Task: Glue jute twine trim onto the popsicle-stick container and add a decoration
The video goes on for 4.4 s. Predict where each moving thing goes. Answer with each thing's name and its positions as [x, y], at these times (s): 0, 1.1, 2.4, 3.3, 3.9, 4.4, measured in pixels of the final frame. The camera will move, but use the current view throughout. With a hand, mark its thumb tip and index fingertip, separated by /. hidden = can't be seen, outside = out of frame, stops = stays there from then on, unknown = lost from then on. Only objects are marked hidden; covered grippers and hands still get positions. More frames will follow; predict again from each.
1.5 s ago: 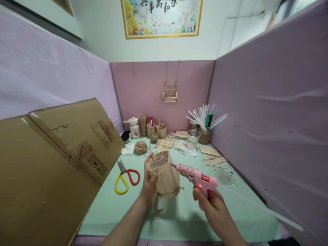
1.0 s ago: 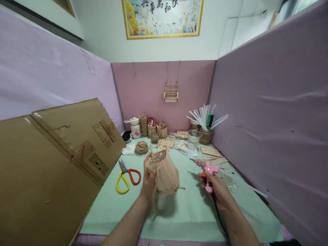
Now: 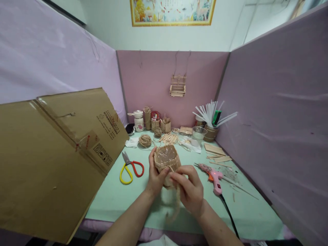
popsicle-stick container: [167, 163] [175, 172] [177, 181] [176, 180] [179, 172] [179, 174]
braided jute twine: [177, 192] [199, 161] [191, 158] [194, 160] [199, 161] [199, 165]
left hand: [168, 166]/[156, 148] [171, 170]/[163, 149] [175, 166]/[169, 153] [174, 166]/[172, 154] [171, 159]/[170, 153] [173, 162]/[173, 154]
right hand: [175, 178]/[169, 174] [189, 157]/[187, 162] [187, 159]/[179, 157] [187, 160]/[181, 157] [192, 160]/[190, 154] [191, 163]/[191, 154]

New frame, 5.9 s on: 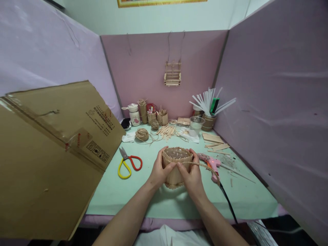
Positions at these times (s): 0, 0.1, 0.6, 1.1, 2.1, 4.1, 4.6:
popsicle-stick container: [176, 167] [176, 167] [177, 167] [178, 167] [179, 167] hidden [166, 156]
braided jute twine: [194, 163] [194, 163] [194, 164] [196, 162] [197, 161] hidden [135, 160]
right hand: [178, 161]/[190, 148] [178, 161]/[189, 148] [177, 162]/[189, 149] [181, 160]/[191, 148] [181, 160]/[193, 147] [166, 198]/[160, 193] [208, 165]/[218, 179]

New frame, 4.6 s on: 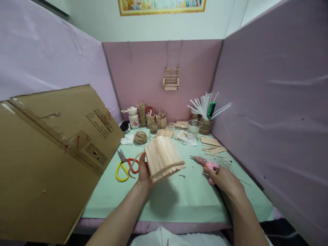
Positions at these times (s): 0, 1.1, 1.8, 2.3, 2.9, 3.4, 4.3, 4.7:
popsicle-stick container: [163, 159] [171, 162] stops
pink hot glue gun: [209, 166] [214, 170] [189, 176] [189, 175] [191, 175] [193, 174] [196, 172] [197, 171]
braided jute twine: [133, 163] [147, 181] [158, 186] [159, 186] [159, 185] stops
left hand: [145, 151]/[160, 147] [154, 158]/[167, 150] [160, 164]/[165, 148] stops
right hand: [205, 168]/[214, 182] [204, 183]/[198, 177] [187, 184]/[184, 184] [187, 185]/[184, 184] [188, 184]/[184, 180] [189, 182]/[188, 187] [193, 182]/[192, 185] [194, 181]/[195, 185]

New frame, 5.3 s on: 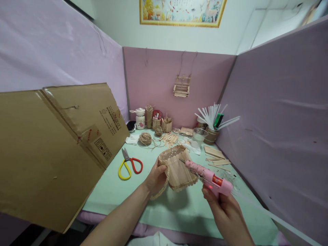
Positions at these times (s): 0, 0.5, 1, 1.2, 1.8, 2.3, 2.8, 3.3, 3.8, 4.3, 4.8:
popsicle-stick container: [178, 167] [178, 168] [179, 168] [178, 168] [177, 165] [175, 163] [179, 168] [180, 170] [180, 172] [181, 173] [181, 174]
pink hot glue gun: [210, 178] [213, 178] [221, 173] [220, 170] [218, 178] [222, 182] stops
braided jute twine: [165, 186] [165, 186] [165, 186] [164, 184] [165, 175] [184, 190] [198, 162] [199, 160] [198, 158] [199, 159] [193, 159]
left hand: [168, 165]/[172, 150] [169, 165]/[172, 150] [167, 166]/[171, 151] [165, 164]/[170, 150] [166, 160]/[170, 150] [170, 165]/[172, 153] [171, 165]/[173, 153] [172, 165]/[175, 154] [172, 167]/[175, 154] [172, 166]/[176, 155] [169, 157]/[179, 161]
right hand: [203, 187]/[201, 195] [204, 187]/[200, 185] [212, 178]/[210, 180] [214, 168]/[210, 173] [211, 169]/[217, 165] [176, 171]/[173, 169] [196, 160]/[192, 159] [196, 157]/[195, 161] [196, 157]/[195, 159] [195, 157]/[196, 161] [189, 157]/[185, 161]

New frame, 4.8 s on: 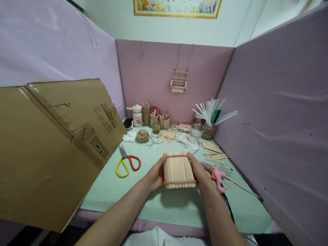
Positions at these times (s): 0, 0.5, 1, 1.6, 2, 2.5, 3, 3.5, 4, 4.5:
braided jute twine: [191, 154] [190, 154] [191, 155] [195, 162] [197, 167] [198, 169] [199, 170] [196, 168] [196, 163] [197, 162]
left hand: [167, 154]/[177, 157] [161, 150]/[170, 154] [166, 154]/[168, 153] [174, 167]/[168, 151] [178, 170]/[168, 151] [174, 174]/[168, 150] [174, 172]/[168, 150] [176, 170]/[166, 150] [172, 168]/[164, 150] [173, 170]/[164, 150]

